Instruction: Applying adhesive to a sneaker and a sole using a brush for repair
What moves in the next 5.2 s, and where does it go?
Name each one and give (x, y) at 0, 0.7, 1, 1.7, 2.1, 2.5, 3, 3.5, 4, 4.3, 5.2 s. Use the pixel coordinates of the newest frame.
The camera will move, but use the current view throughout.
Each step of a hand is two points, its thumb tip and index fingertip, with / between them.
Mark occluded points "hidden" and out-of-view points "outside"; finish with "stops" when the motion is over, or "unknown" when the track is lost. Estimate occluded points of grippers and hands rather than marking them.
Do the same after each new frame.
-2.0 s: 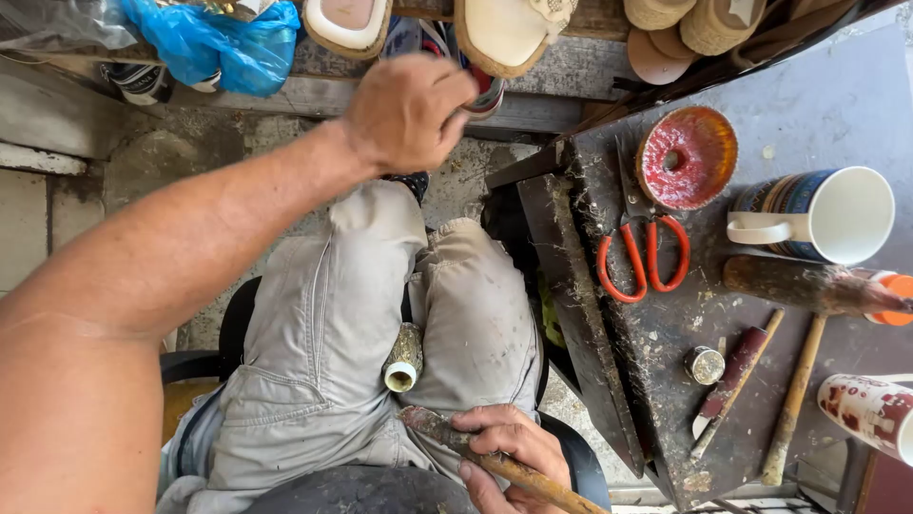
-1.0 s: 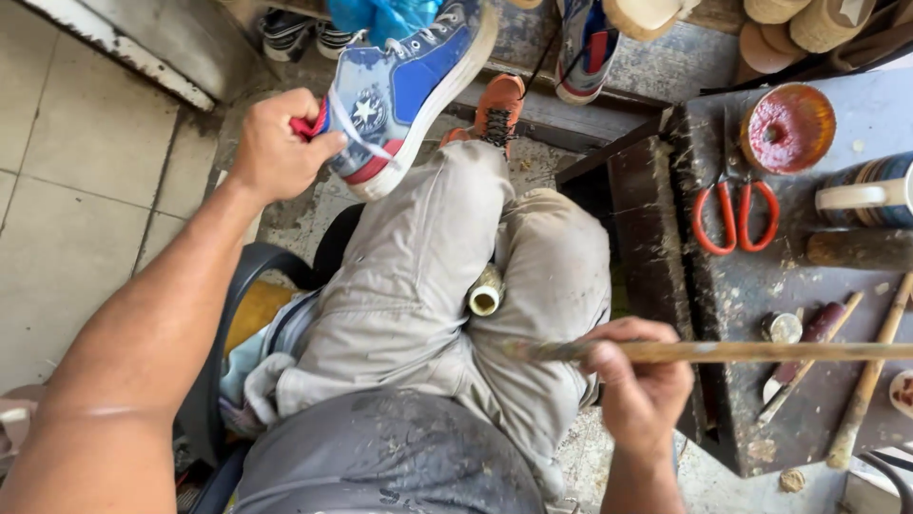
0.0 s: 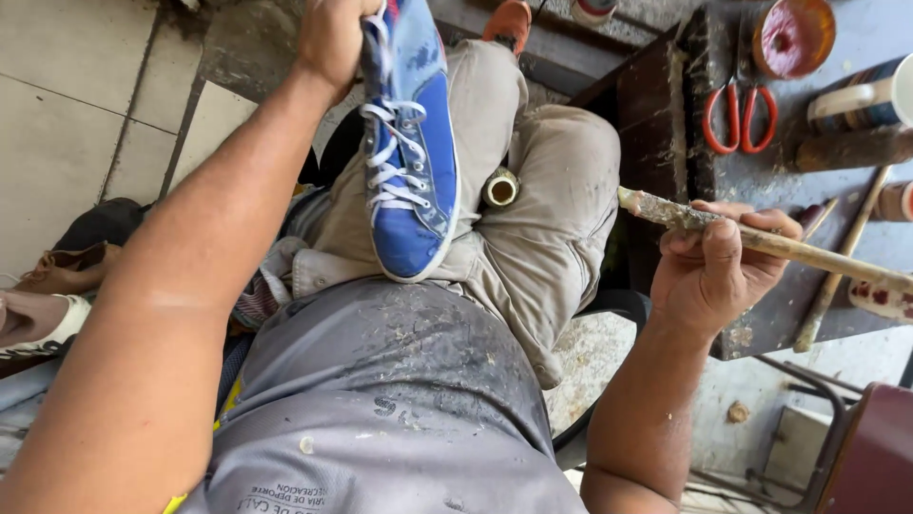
blue high-top sneaker with loose white sole: (411, 136) (401, 143) (406, 148) (395, 152) (407, 151) (408, 169) (403, 181) (402, 181) (404, 181) (403, 185) (413, 181)
long wooden-handled glue brush: (778, 246) (739, 254) (734, 267) (704, 256) (703, 254) (682, 262) (618, 275) (581, 330) (554, 346) (596, 335) (632, 279)
left hand: (378, 3)/(345, 7) (420, 140)/(322, 21) (428, 155)/(354, 25) (418, 186)/(379, 140) (409, 181)/(383, 146) (400, 194)/(379, 172) (391, 191)/(371, 168) (390, 193)/(371, 172) (393, 194)/(372, 174) (391, 189)/(372, 170) (402, 178)/(376, 168)
right hand: (724, 222)/(751, 227) (680, 225)/(712, 231) (626, 228)/(653, 219) (574, 217)/(606, 209) (565, 223)/(598, 211) (540, 225)/(573, 216) (473, 223)/(502, 217) (454, 236)/(472, 240) (452, 234)/(470, 243) (460, 244)/(478, 249) (487, 252)/(512, 243)

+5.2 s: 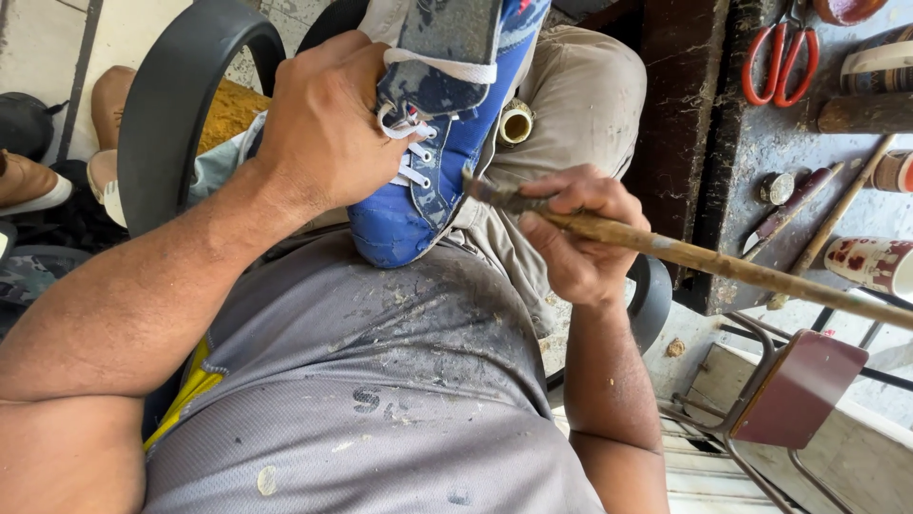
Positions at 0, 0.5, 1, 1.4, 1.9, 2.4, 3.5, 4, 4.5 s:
blue high-top sneaker with loose white sole: (442, 117) (451, 116) (439, 125) (438, 123) (444, 129) (455, 129) (434, 120) (423, 122) (419, 109)
long wooden-handled glue brush: (699, 258) (691, 287) (701, 281) (687, 333) (684, 277) (686, 273) (612, 348) (663, 282) (736, 238)
left hand: (420, 110)/(390, 95) (421, 111)/(400, 96) (407, 112)/(384, 106) (411, 113)/(379, 107) (413, 118)/(387, 109) (415, 111)/(384, 117) (400, 117)/(373, 107) (417, 131)/(373, 91) (399, 150)/(359, 107)
right hand: (526, 213)/(558, 205) (495, 195)/(522, 199) (548, 200)/(584, 206) (535, 203)/(561, 211) (527, 228)/(559, 227) (537, 240)/(568, 239) (500, 208)/(522, 225) (471, 241)/(494, 238) (624, 209)/(634, 202)

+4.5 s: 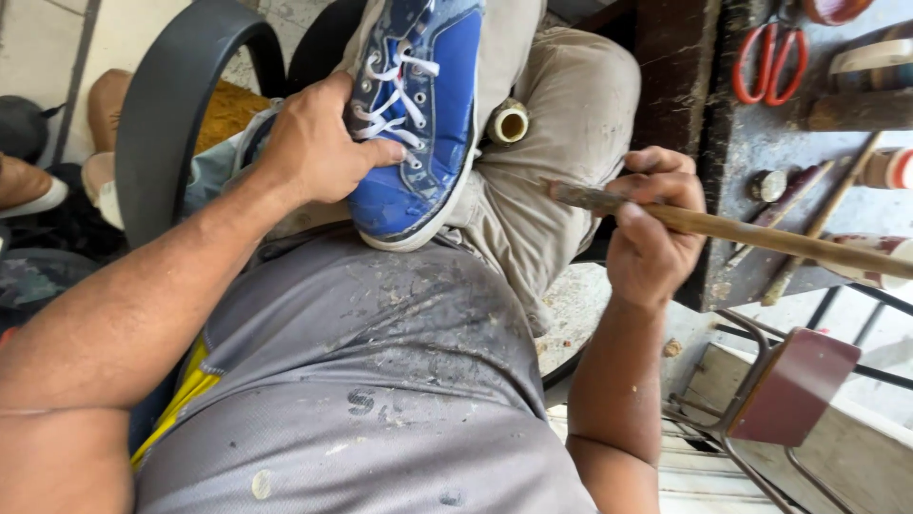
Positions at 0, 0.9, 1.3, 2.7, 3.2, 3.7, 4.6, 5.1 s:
blue high-top sneaker with loose white sole: (419, 107) (398, 56) hidden (546, 42) (542, 31) (536, 31) (533, 50) (525, 56)
long wooden-handled glue brush: (735, 231) (663, 182) (638, 167) (778, 374) (688, 390) (649, 385) (733, 370) (675, 387)
left hand: (401, 148)/(360, 105) (364, 25)/outside unknown
right hand: (624, 204)/(633, 197) (550, 143)/(565, 138) (595, 149)/(611, 156) (634, 274)/(670, 270) (569, 308)/(602, 312) (571, 299)/(599, 305) (606, 264)/(649, 267) (570, 279)/(601, 290)

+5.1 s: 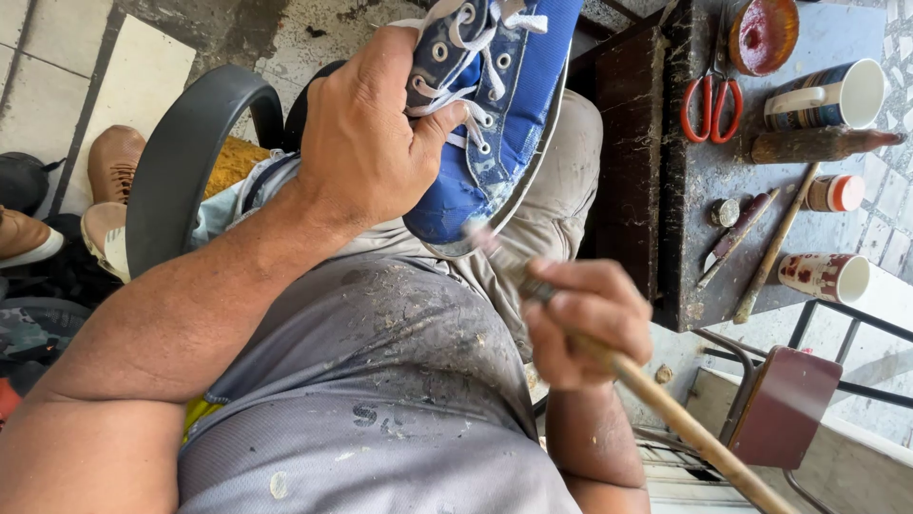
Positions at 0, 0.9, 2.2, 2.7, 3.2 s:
blue high-top sneaker with loose white sole: (492, 107) (458, 124) hidden hidden (403, 72)
long wooden-handled glue brush: (639, 383) (692, 211) (513, 318) (526, 345) (589, 318)
left hand: (464, 107)/(424, 45) (444, 129)/(403, 87) unknown
right hand: (543, 293)/(569, 300) (515, 176)/(542, 183) (461, 205)/(469, 212) (470, 217)/(476, 224) (477, 216)/(491, 223)

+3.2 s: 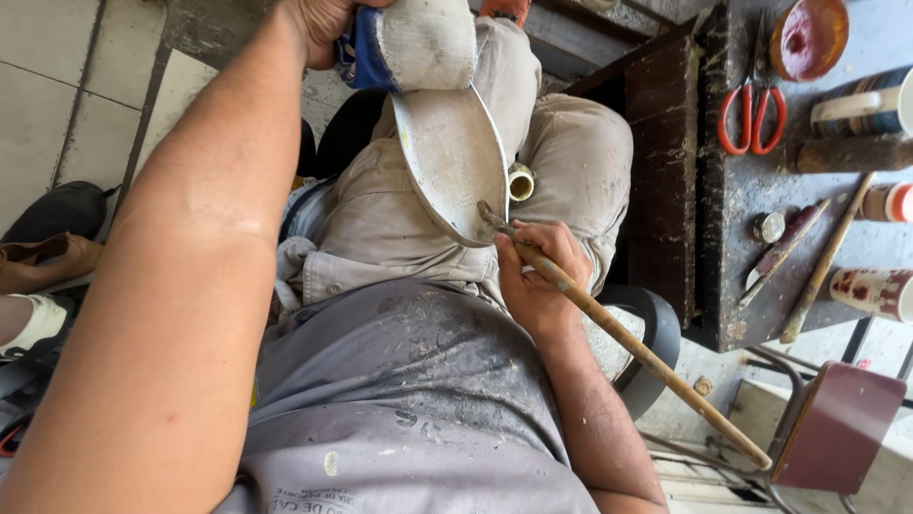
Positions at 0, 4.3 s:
long wooden-handled glue brush: (621, 336) (652, 139)
right hand: (503, 232)/(517, 238) (515, 154)/(529, 165)

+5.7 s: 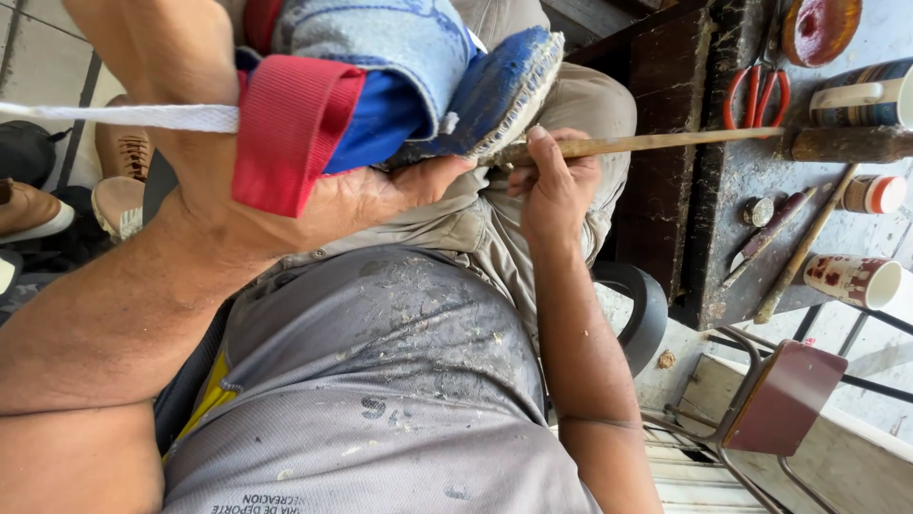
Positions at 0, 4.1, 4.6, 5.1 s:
blue high-top sneaker with loose white sole: (392, 93) hidden hidden (393, 28)
long wooden-handled glue brush: (635, 143) (574, 174) (683, 217) (795, 213)
right hand: (537, 130)/(545, 147) (512, 165)/(516, 159) (618, 186)/(629, 188) (887, 211)/(855, 213)

